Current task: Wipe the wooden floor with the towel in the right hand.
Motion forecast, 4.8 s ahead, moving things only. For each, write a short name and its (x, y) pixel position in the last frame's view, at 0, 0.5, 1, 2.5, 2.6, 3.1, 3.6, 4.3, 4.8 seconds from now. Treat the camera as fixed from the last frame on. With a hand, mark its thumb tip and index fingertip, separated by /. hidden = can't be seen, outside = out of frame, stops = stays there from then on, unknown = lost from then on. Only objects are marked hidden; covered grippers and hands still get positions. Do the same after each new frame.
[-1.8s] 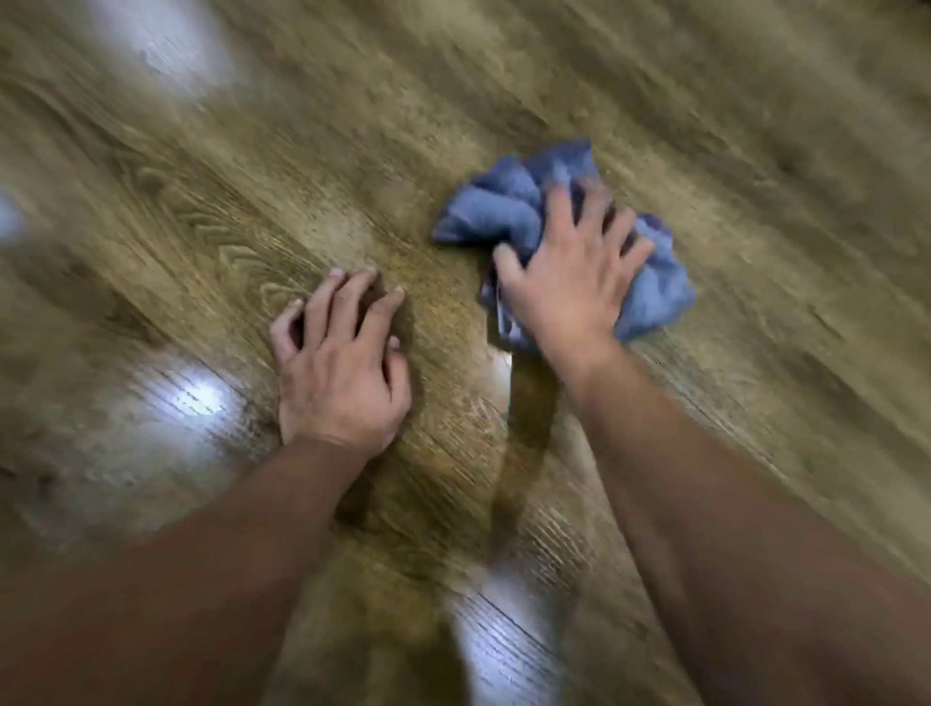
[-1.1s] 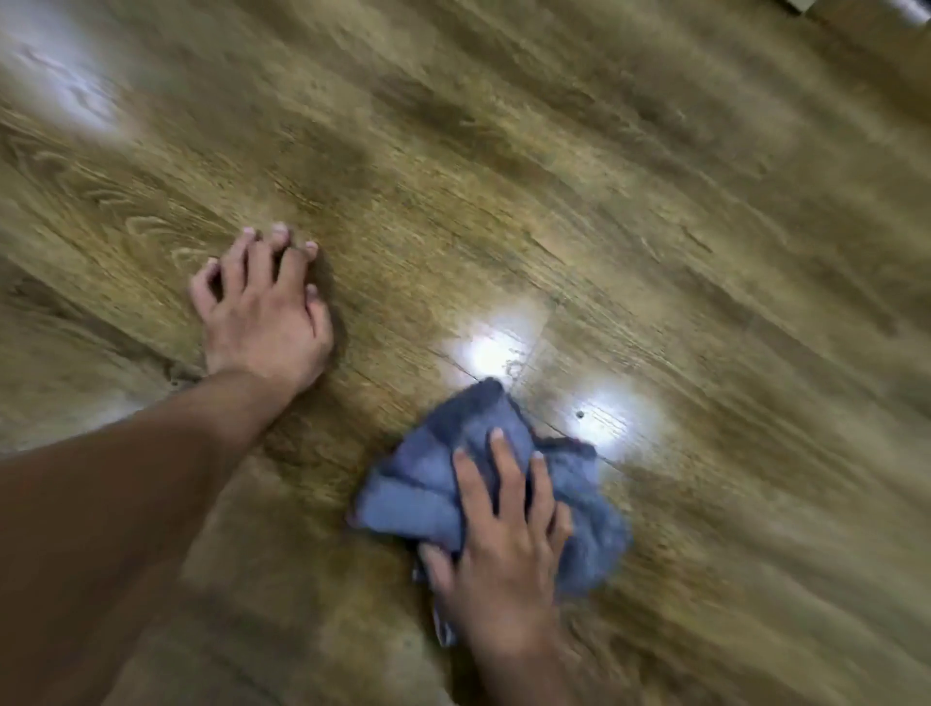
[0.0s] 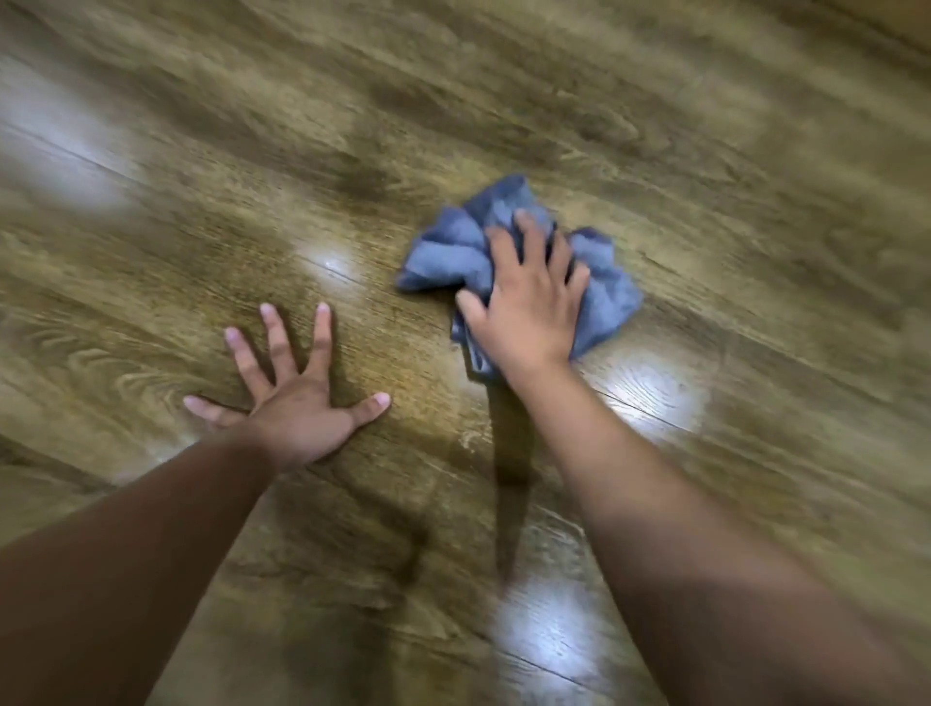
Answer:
blue-gray towel: (519, 272) (577, 647) (655, 289) outside outside outside (860, 385) (731, 132) (627, 141)
left hand: (400, 400)/(329, 307) (486, 395)/(438, 309) (555, 365)/(497, 279) (879, 331)/(818, 221) (877, 330)/(818, 220) (895, 322)/(827, 217) (749, 252)/(764, 217) (532, 136)/(516, 125) (525, 139)/(514, 115)
right hand: (464, 315)/(494, 254) (508, 695)/(547, 603) (602, 286)/(642, 249) (926, 331)/outside outside outside (771, 357)/(827, 337) (671, 145)/(706, 106) (563, 166)/(594, 105)

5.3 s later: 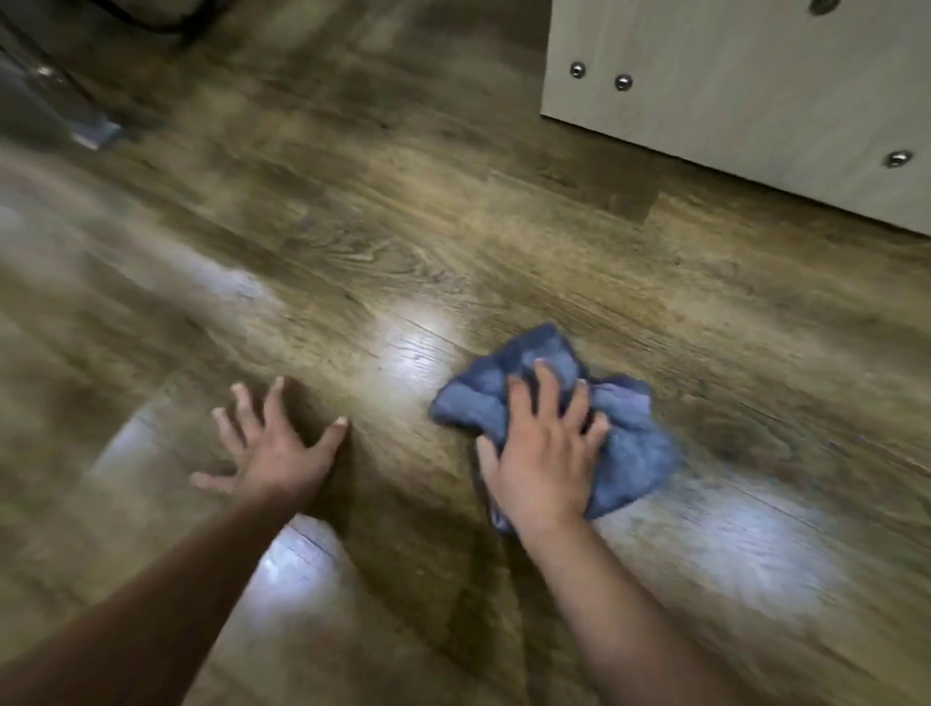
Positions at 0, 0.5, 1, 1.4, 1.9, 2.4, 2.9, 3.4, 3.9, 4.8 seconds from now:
blue-gray towel: (559, 426) (389, 313) (382, 301) (243, 481) (168, 573) outside outside outside outside outside
left hand: (349, 421)/(276, 386) (277, 353)/(182, 357) (130, 462)/(17, 460) (140, 468)/(17, 460) outside outside outside outside outside outside
right hand: (479, 446)/(514, 387) (329, 342)/(355, 292) (333, 335)/(351, 282) (187, 563)/(187, 504) (87, 653)/(126, 569) outside outside outside outside outside

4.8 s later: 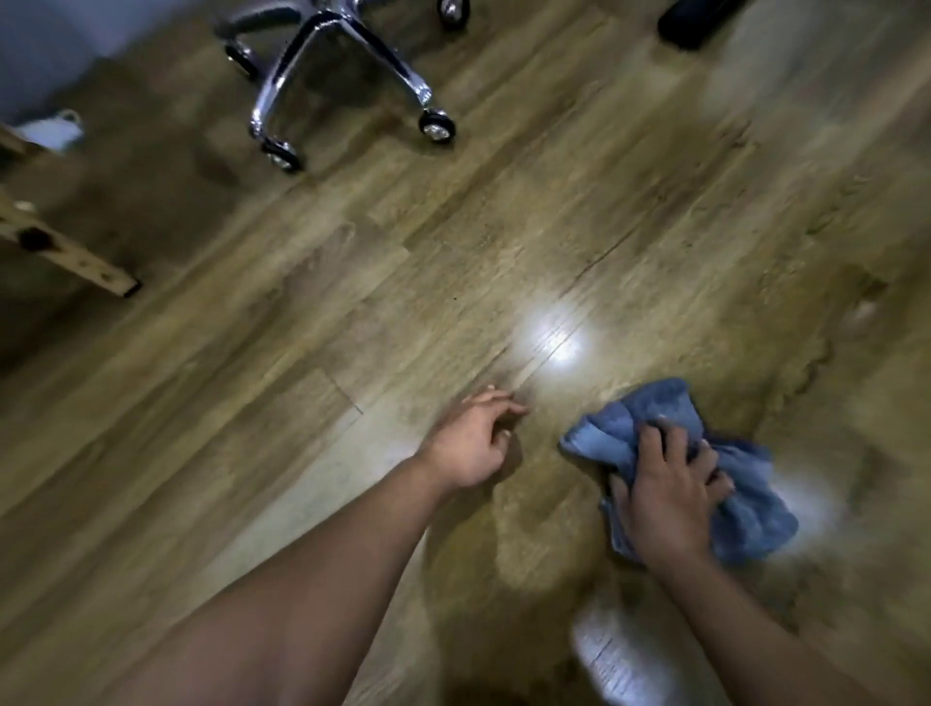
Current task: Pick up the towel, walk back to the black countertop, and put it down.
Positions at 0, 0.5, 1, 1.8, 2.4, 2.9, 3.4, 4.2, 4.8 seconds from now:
blue-gray towel: (679, 473) (517, 693) hidden hidden hidden hidden hidden hidden hidden
left hand: (502, 431)/(522, 405) (438, 609)/(518, 507) unknown
right hand: (615, 489)/(642, 440) (515, 693)/(502, 622) unknown

